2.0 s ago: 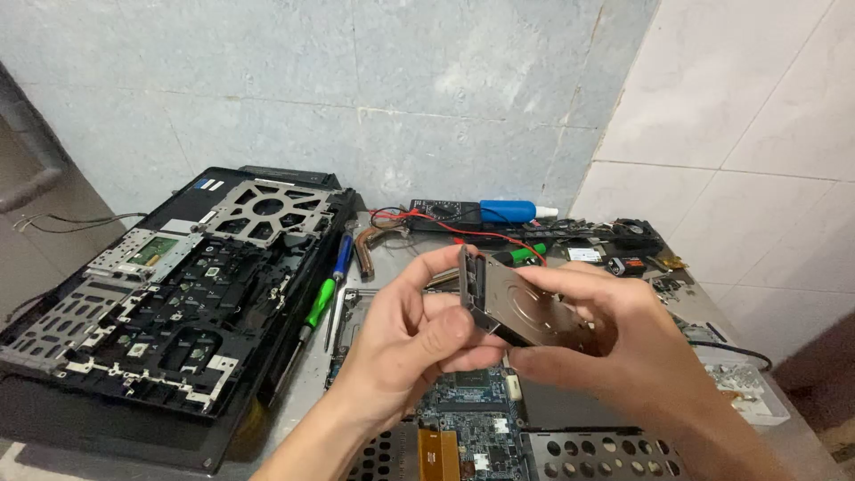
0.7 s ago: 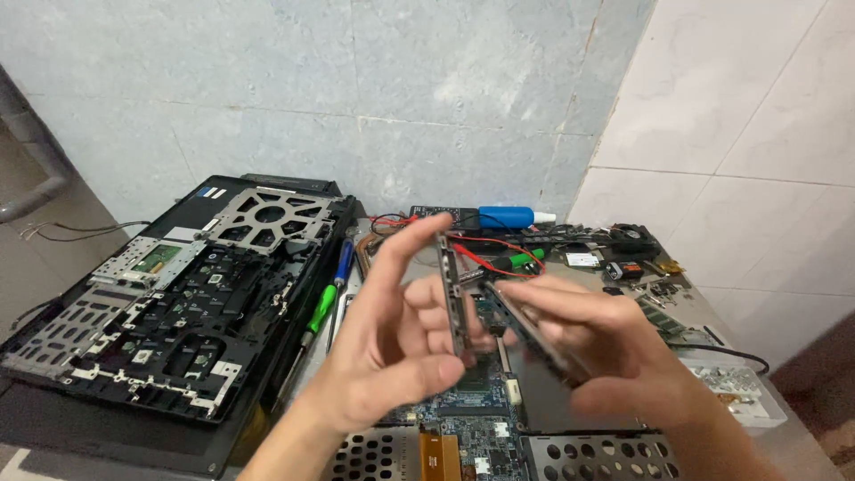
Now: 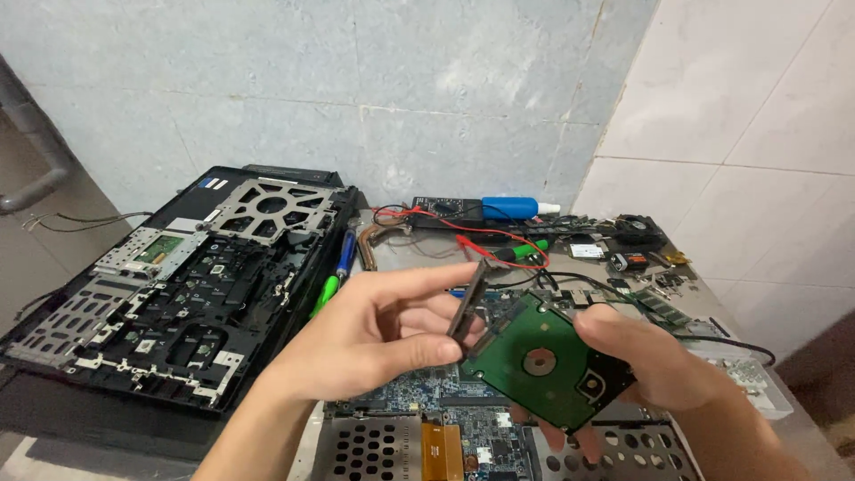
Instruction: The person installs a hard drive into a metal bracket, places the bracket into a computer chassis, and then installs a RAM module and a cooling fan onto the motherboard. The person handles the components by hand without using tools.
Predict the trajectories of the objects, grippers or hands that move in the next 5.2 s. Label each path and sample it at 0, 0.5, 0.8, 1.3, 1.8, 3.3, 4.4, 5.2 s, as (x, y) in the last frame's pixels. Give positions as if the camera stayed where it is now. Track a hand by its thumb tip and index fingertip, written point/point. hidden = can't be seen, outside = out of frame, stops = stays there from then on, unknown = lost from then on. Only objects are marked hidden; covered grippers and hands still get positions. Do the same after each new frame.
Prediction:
2.5-inch hard drive: (552, 363) (546, 363) (545, 355) (545, 331) (538, 316) (524, 324) (542, 324) (539, 326)
narrow gray drive bracket: (468, 302) (488, 314) (487, 316) (474, 300) (461, 316) (459, 331) (469, 312) (466, 319)
left hand: (453, 358)/(476, 270) (480, 351)/(487, 294) (481, 343)/(492, 297) (467, 316)/(486, 296) (479, 361)/(478, 258) (463, 382)/(481, 268) (501, 380)/(475, 242) (481, 399)/(459, 235)
right hand: (574, 315)/(516, 400) (556, 317)/(512, 387) (557, 330)/(522, 385) (525, 366)/(491, 287) (513, 370)/(513, 269) (499, 367)/(510, 270) (501, 375)/(519, 237) (516, 381)/(517, 261)

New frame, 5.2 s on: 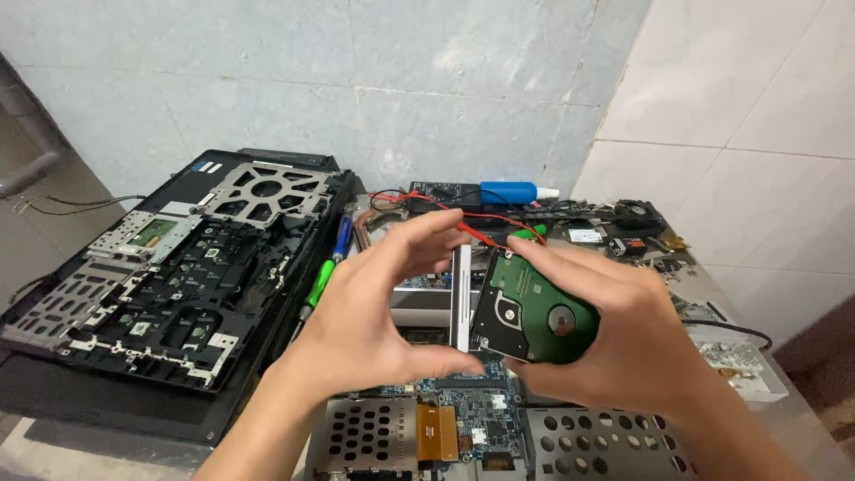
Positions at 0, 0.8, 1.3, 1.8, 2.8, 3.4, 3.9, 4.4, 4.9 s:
2.5-inch hard drive: (537, 307) (531, 321) (536, 319) (536, 326) (542, 336) (555, 333) (559, 358) (545, 361) (548, 361)
narrow gray drive bracket: (462, 298) (468, 313) (476, 313) (471, 314) (480, 322) (485, 316) (490, 311) (481, 304) (484, 299)
left hand: (476, 377)/(456, 214) (482, 381)/(480, 252) (484, 381)/(488, 260) (484, 331)/(487, 262) (486, 325)/(511, 287) (497, 325)/(512, 310) (486, 311)/(490, 294) (496, 321)/(510, 275) (492, 315)/(507, 273)
right hand: (513, 362)/(515, 241) (514, 372)/(502, 264) (507, 363)/(508, 268) (514, 355)/(508, 274) (512, 375)/(502, 263) (549, 395)/(482, 274) (549, 355)/(521, 346) (552, 298)/(496, 374) (551, 296)/(511, 383)

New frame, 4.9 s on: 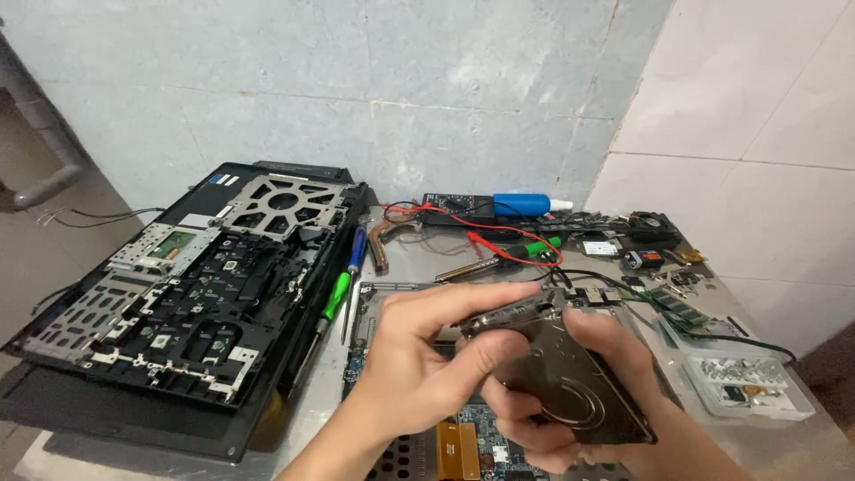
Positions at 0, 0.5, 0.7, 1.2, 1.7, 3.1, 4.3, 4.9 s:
2.5-inch hard drive: (572, 378) (572, 398) (574, 395) (490, 318) (425, 261) (285, 323) (328, 344) (374, 366)
narrow gray drive bracket: (508, 315) (499, 341) (494, 341) (399, 272) (322, 223) (208, 295) (289, 321) (301, 338)
laptop chassis with motherboard: (481, 417) (481, 417) (481, 417) (481, 417) (480, 410) (504, 379) (502, 393) (511, 391)
perforated metal card cage with orange ribbon: (406, 454) (406, 454) (406, 454) (406, 454) (406, 454) (391, 338) (374, 355) (434, 342)
left hand: (516, 332)/(531, 290) (515, 350)/(540, 330) (510, 352)/(531, 325) (422, 311)/(432, 265) (356, 249)/(371, 224) (239, 292)/(247, 257) (320, 320)/(317, 284) (352, 342)/(335, 314)
right hand: (572, 312)/(532, 400) (528, 370)/(499, 380) (525, 354)/(492, 359) (548, 269)/(456, 325) outside (380, 418)/(421, 392) (365, 430)/(408, 398) (405, 441)/(429, 284)

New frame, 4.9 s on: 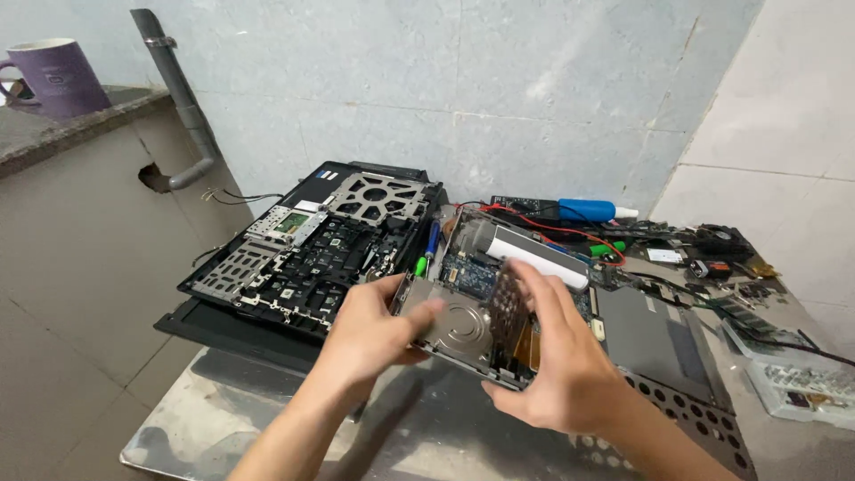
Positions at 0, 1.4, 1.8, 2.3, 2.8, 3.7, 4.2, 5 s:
2.5-inch hard drive: (457, 325) (460, 337) (459, 339) (456, 342) (459, 345) (467, 355) (491, 341) (789, 268)
narrow gray drive bracket: (401, 295) (420, 306) (423, 312) (423, 316) (423, 318) (424, 321) (427, 316) outside
laptop chassis with motherboard: (581, 334) (584, 339) (587, 346) (584, 349) (589, 351) (584, 354) (576, 339) outside
perforated metal card cage with orange ribbon: (508, 310) (502, 319) (494, 321) (492, 325) (491, 328) (499, 337) (538, 302) outside
left hand: (444, 300)/(425, 282) (470, 342)/(443, 299) (485, 366)/(428, 295) (481, 363)/(429, 301) (473, 360)/(438, 302) (457, 342)/(438, 305) (433, 276)/(468, 288) outside
right hand: (480, 385)/(509, 259) (479, 389)/(508, 260) (487, 396)/(498, 269) (481, 400)/(493, 271) (489, 407)/(490, 277) (490, 407)/(495, 278) (517, 395)/(534, 243) unknown

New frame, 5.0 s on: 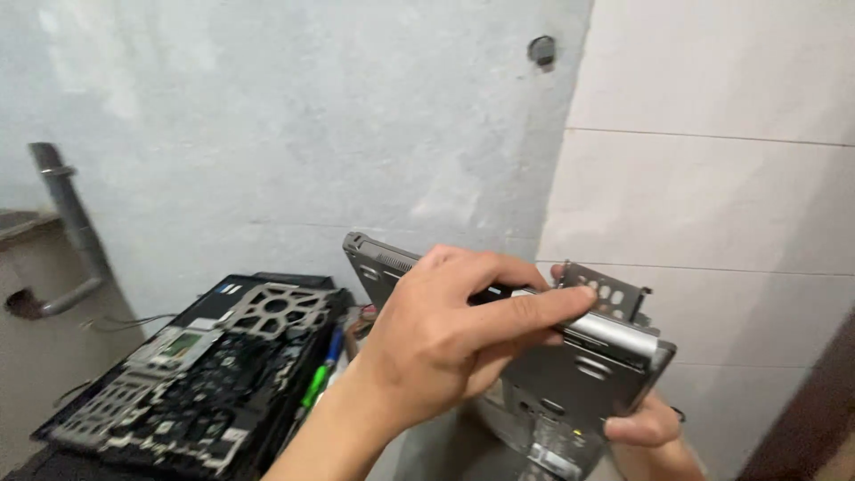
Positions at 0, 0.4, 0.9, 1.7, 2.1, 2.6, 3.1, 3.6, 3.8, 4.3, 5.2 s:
2.5-inch hard drive: (540, 370) (664, 310) (668, 260) (660, 248) (657, 243) (665, 247) hidden hidden hidden hidden hidden
narrow gray drive bracket: (604, 330) (655, 296) (654, 247) (654, 242) (653, 236) (652, 237) (652, 245) (624, 237) (629, 239) (627, 242) (596, 294)
laptop chassis with motherboard: (534, 374) (541, 371) (528, 335) (526, 329) (521, 328) (517, 330) (508, 329) (513, 328) (517, 332) (513, 333) (509, 363)
left hand: (549, 325)/(580, 292) (611, 297)/(646, 269) (620, 239)/(652, 224) (611, 241)/(686, 223) (612, 232)/(682, 217) (638, 238)/(677, 225) (648, 249)/(682, 237) (640, 238)/(622, 243) (643, 228)/(607, 254) (646, 224)/(572, 265) (549, 339)/(538, 305)

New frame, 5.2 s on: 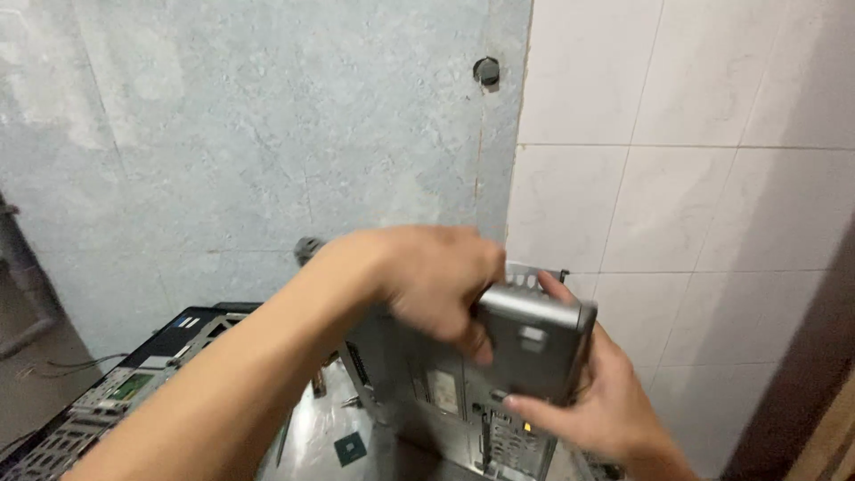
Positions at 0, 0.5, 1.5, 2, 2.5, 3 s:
laptop chassis with motherboard: (454, 381) (348, 468) (357, 466) (376, 469) (387, 470) (400, 475)
perforated metal card cage with orange ribbon: (532, 278) outside outside outside outside outside
clear plastic screw box: (594, 448) (594, 448) (594, 448) (594, 448) (594, 448) (610, 461)
left hand: (475, 360)/(467, 324) outside/(314, 453) outside outside outside/(303, 480) outside
right hand: (507, 406)/(540, 280) outside outside outside (535, 404)/(539, 352) (583, 456)/(582, 428)

